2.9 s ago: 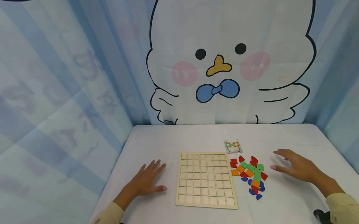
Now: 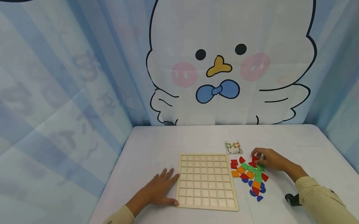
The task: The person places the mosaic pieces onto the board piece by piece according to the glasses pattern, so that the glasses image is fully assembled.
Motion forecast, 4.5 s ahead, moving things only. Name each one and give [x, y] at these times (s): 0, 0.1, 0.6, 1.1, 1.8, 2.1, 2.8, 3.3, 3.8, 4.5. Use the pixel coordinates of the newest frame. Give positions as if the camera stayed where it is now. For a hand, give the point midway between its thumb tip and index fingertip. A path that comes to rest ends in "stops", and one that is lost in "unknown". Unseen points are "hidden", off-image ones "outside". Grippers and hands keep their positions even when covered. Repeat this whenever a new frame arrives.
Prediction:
red quarter-circle mosaic piece: [255, 159] [255, 159] [253, 157] [248, 155] [236, 159] [232, 160] [227, 161] [225, 163] stops
right hand: [253, 160] [253, 160] [251, 158] [246, 156] [234, 158] [231, 159] [225, 161] [224, 162] stops

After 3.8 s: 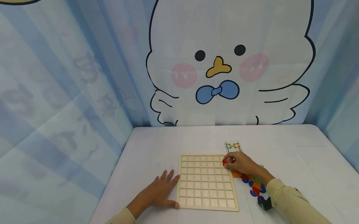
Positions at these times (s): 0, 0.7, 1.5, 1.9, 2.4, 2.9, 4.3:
right hand: [224, 163] [223, 164] [224, 165] [224, 164] [229, 159] [239, 158] [241, 166]

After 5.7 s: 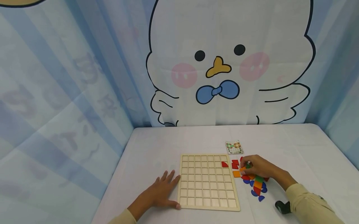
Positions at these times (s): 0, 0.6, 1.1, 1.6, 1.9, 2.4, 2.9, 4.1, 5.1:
orange square mosaic piece: [243, 169] [241, 165] [237, 165] [232, 166] [229, 165] [226, 165] [224, 164] [219, 163] [217, 164]
right hand: [240, 171] [235, 166] [232, 166] [230, 166] [227, 164] [226, 165] [224, 164] [219, 163] [218, 163]

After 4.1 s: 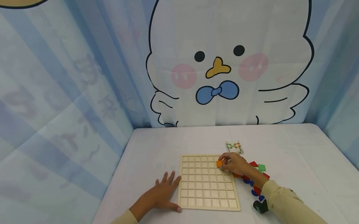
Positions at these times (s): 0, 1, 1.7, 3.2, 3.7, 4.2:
right hand: [220, 163] [218, 163] [219, 164] [220, 160] [231, 158] [235, 161]

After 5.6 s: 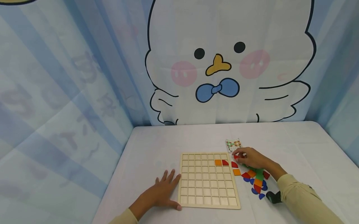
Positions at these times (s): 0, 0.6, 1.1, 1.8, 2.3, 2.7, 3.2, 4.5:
red quarter-circle mosaic piece: [237, 157] [231, 157] [227, 159] [220, 160] [215, 160] [214, 161] [212, 162] [211, 163]
right hand: [233, 158] [229, 158] [226, 159] [219, 160] [215, 160] [214, 161] stops

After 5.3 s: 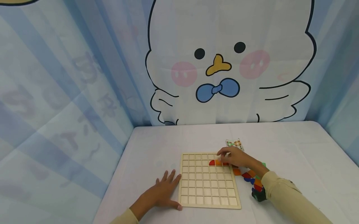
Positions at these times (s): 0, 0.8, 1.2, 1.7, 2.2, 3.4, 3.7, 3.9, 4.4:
orange square mosaic piece: [237, 172] [237, 172] [237, 172] [237, 172] [237, 172] [239, 168] [236, 167] [235, 165] [228, 166]
right hand: [219, 157] [236, 168] [234, 171] [234, 172] [234, 172] [234, 168] [232, 167] [231, 166] [226, 167]

